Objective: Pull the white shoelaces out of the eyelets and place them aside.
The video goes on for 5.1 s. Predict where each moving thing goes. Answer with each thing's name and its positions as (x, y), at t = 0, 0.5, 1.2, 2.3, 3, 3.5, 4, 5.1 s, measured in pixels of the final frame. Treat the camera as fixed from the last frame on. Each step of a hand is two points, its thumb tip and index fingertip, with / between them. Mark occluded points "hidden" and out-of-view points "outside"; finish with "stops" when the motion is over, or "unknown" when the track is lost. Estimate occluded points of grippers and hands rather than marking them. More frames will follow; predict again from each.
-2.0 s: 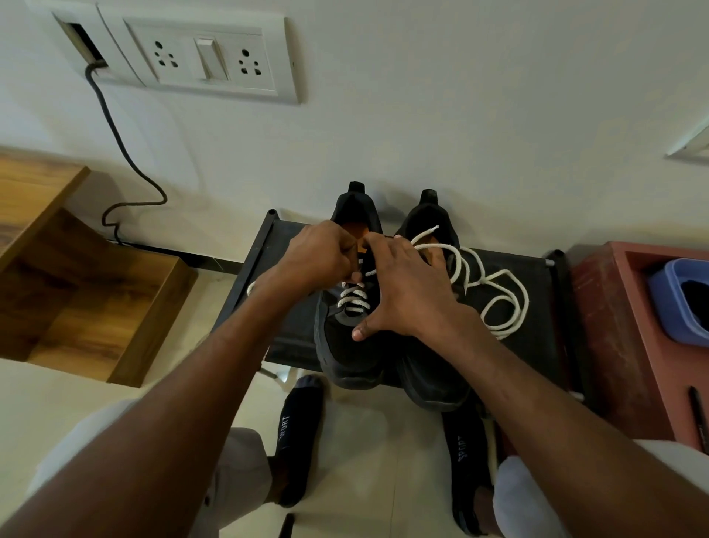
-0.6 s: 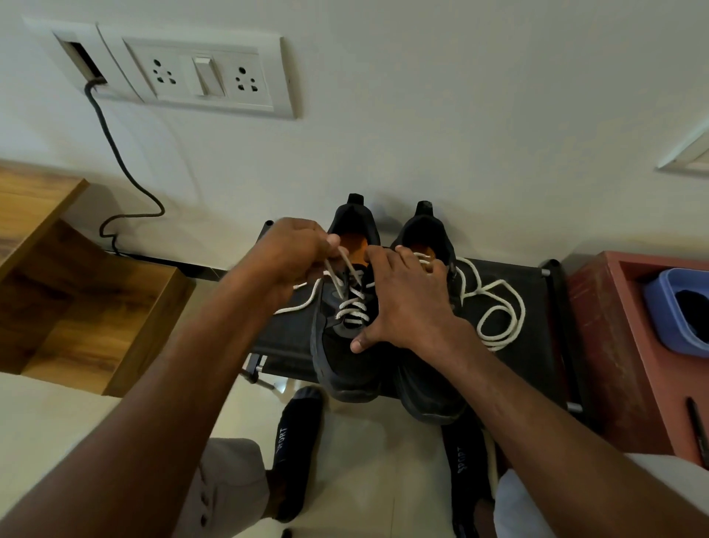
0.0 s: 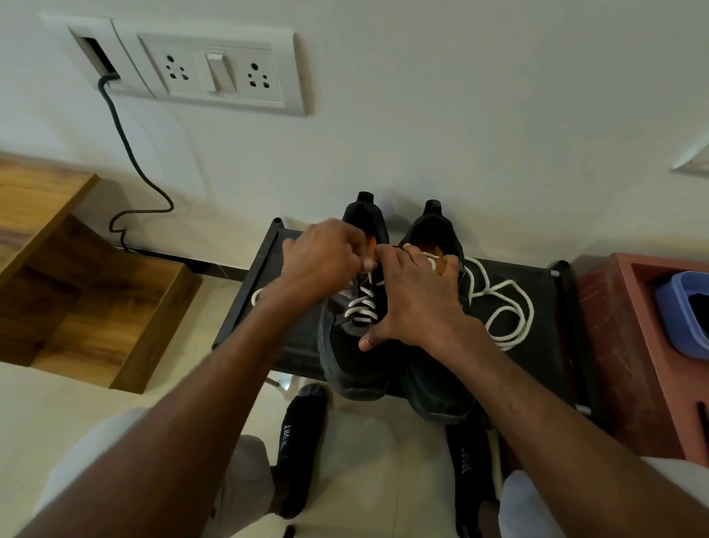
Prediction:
white shoelace: (361, 304) (359, 308) (354, 290) (346, 297) (346, 297) (354, 293) (355, 303) (366, 264)
left hand: (368, 259)/(363, 265) (368, 289)/(365, 283) (351, 211)/(351, 224) (321, 277)/(299, 263) (352, 324)/(344, 254) (349, 322)/(341, 255) (347, 319)/(340, 256) (349, 320)/(343, 252)
right hand: (355, 342)/(375, 248) (355, 343)/(373, 250) (356, 344)/(372, 251) (349, 284)/(360, 261) (379, 270)/(373, 267) (364, 267)/(361, 262) (352, 283)/(345, 281) (395, 211)/(385, 222)

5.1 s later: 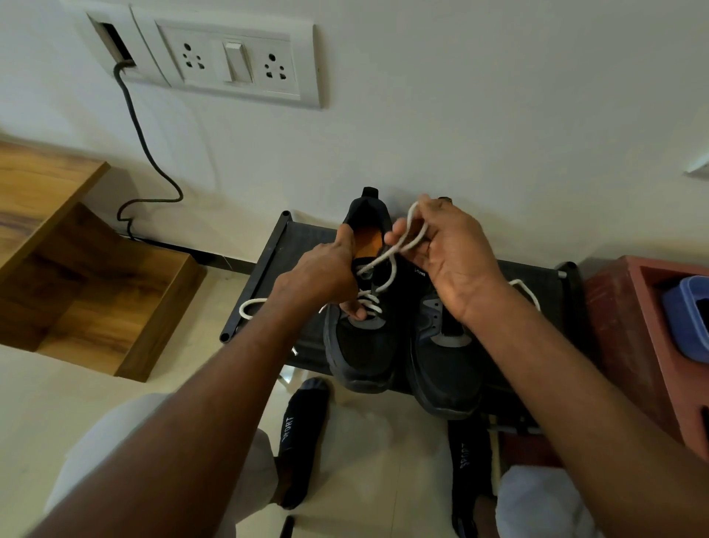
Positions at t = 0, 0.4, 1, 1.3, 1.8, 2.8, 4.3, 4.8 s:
white shoelace: (388, 257) (371, 286) (398, 286) (370, 306) (374, 303) (371, 301) (373, 307) (354, 268)
left hand: (358, 315)/(353, 247) (353, 309)/(351, 250) (371, 303)/(368, 282) (366, 288)/(362, 286) (369, 280)/(366, 280) (350, 269)/(353, 283) (371, 288)/(369, 282) (332, 197)/(333, 203)
right hand: (409, 207)/(399, 218) (362, 272)/(364, 275) (422, 257)/(433, 226) (360, 330)/(370, 247) (363, 344)/(382, 241) stops

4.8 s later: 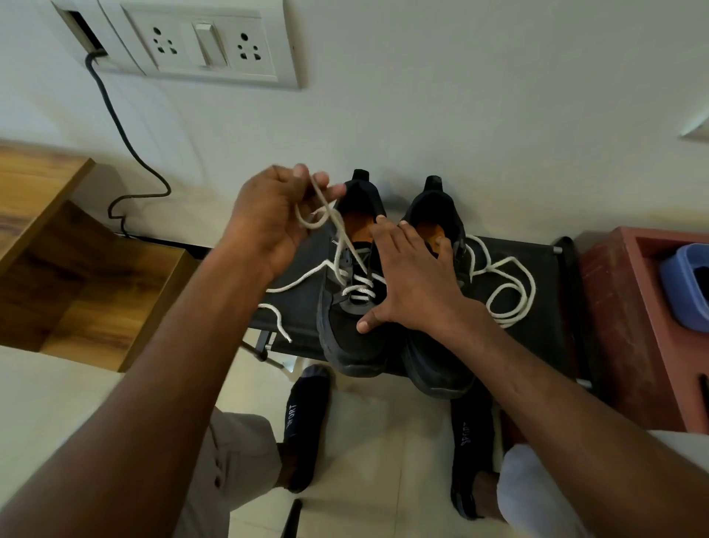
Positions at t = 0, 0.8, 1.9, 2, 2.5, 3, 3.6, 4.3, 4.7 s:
white shoelace: (339, 250) (324, 269) (360, 282) (360, 282) (364, 264) (359, 286) (361, 274) (363, 267) (393, 267)
left hand: (314, 180)/(315, 185) (295, 224)/(300, 228) (356, 309)/(341, 231) (357, 309)/(342, 231) (355, 308)/(341, 232) (355, 307)/(340, 235) (353, 301)/(343, 234) (355, 307)/(343, 235) (358, 308)/(346, 235)
right hand: (355, 326)/(372, 221) (355, 326)/(375, 222) (389, 230)/(381, 235) (382, 232)/(374, 232) (376, 241)/(367, 242) (364, 245)/(354, 245) (356, 277)/(351, 265) (358, 281)/(359, 250) (398, 222)/(379, 211)

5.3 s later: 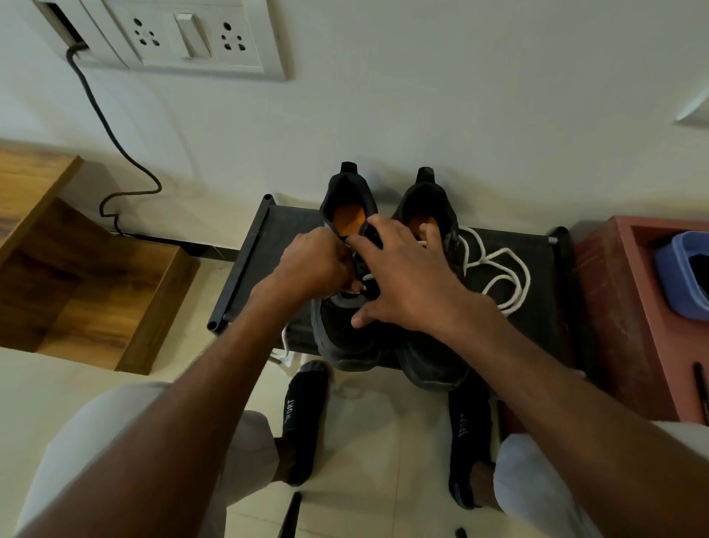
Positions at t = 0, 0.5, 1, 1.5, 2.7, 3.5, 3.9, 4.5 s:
white shoelace: (352, 293) (345, 282) (337, 280) (353, 286) (333, 282) (328, 276) (340, 280) (345, 278)
left hand: (349, 275)/(345, 274) (353, 263)/(347, 266) (331, 259)/(334, 267) (356, 260)/(348, 267) (350, 247)/(343, 242) (309, 186)/(304, 195) (360, 259)/(351, 253) (339, 241)/(335, 263)
right hand: (351, 320)/(350, 232) (352, 325)/(353, 230) (351, 325)/(354, 233) (353, 328)/(356, 232) (353, 328)/(356, 236) (354, 329)/(360, 241) (354, 328)/(360, 234) (354, 330)/(366, 246)

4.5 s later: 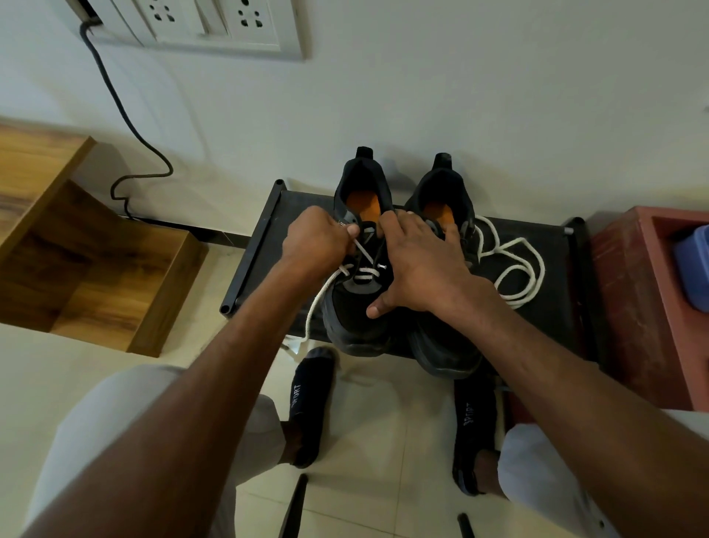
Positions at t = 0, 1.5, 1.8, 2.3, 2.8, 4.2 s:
white shoelace: (357, 264) (362, 266) (353, 267) (374, 259) (374, 259) (358, 269)
left hand: (352, 227)/(348, 249) (354, 307)/(349, 230) (353, 307)/(351, 210) stops
right hand: (366, 316)/(379, 232) (374, 255)/(371, 258) (354, 256)/(357, 246) (379, 208)/(372, 205) (393, 193)/(382, 194) (355, 265)/(355, 261)

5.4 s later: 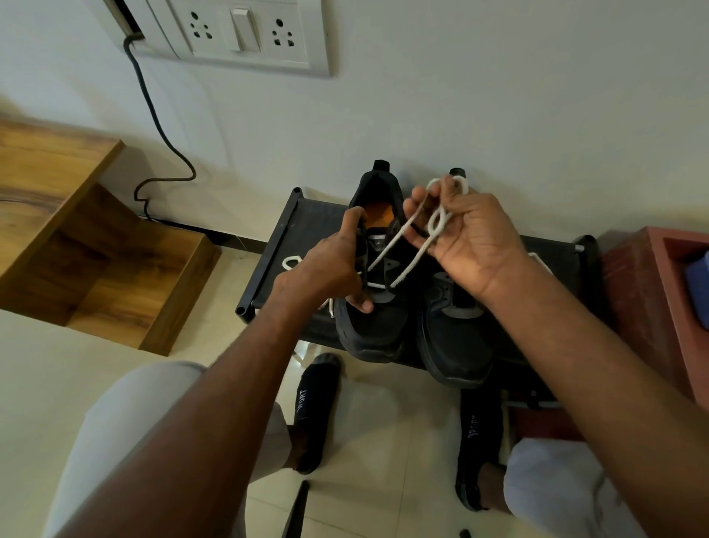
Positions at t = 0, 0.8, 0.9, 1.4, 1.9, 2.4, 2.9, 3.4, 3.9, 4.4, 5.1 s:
white shoelace: (419, 235) (401, 248) (414, 243) (408, 267) (382, 283) (425, 255) (397, 265) (402, 262) (408, 256) (399, 265) (414, 264)
left hand: (364, 310)/(364, 214) (361, 305)/(361, 220) (363, 306)/(363, 217) (370, 283)/(362, 202) (371, 317)/(372, 214) (371, 319)/(371, 211) (371, 317)/(372, 215) (355, 311)/(369, 209) (361, 316)/(368, 209) (364, 316)/(372, 219) (360, 302)/(368, 279)
right hand: (427, 184)/(417, 194) (393, 233)/(389, 234) (406, 216)/(403, 221) (413, 242)/(421, 228) (384, 275)/(391, 278) (418, 206)/(412, 221) (388, 280)/(392, 287) (395, 249)/(401, 251) (404, 227)/(400, 241) (388, 289)/(401, 277) (408, 268)/(402, 257)

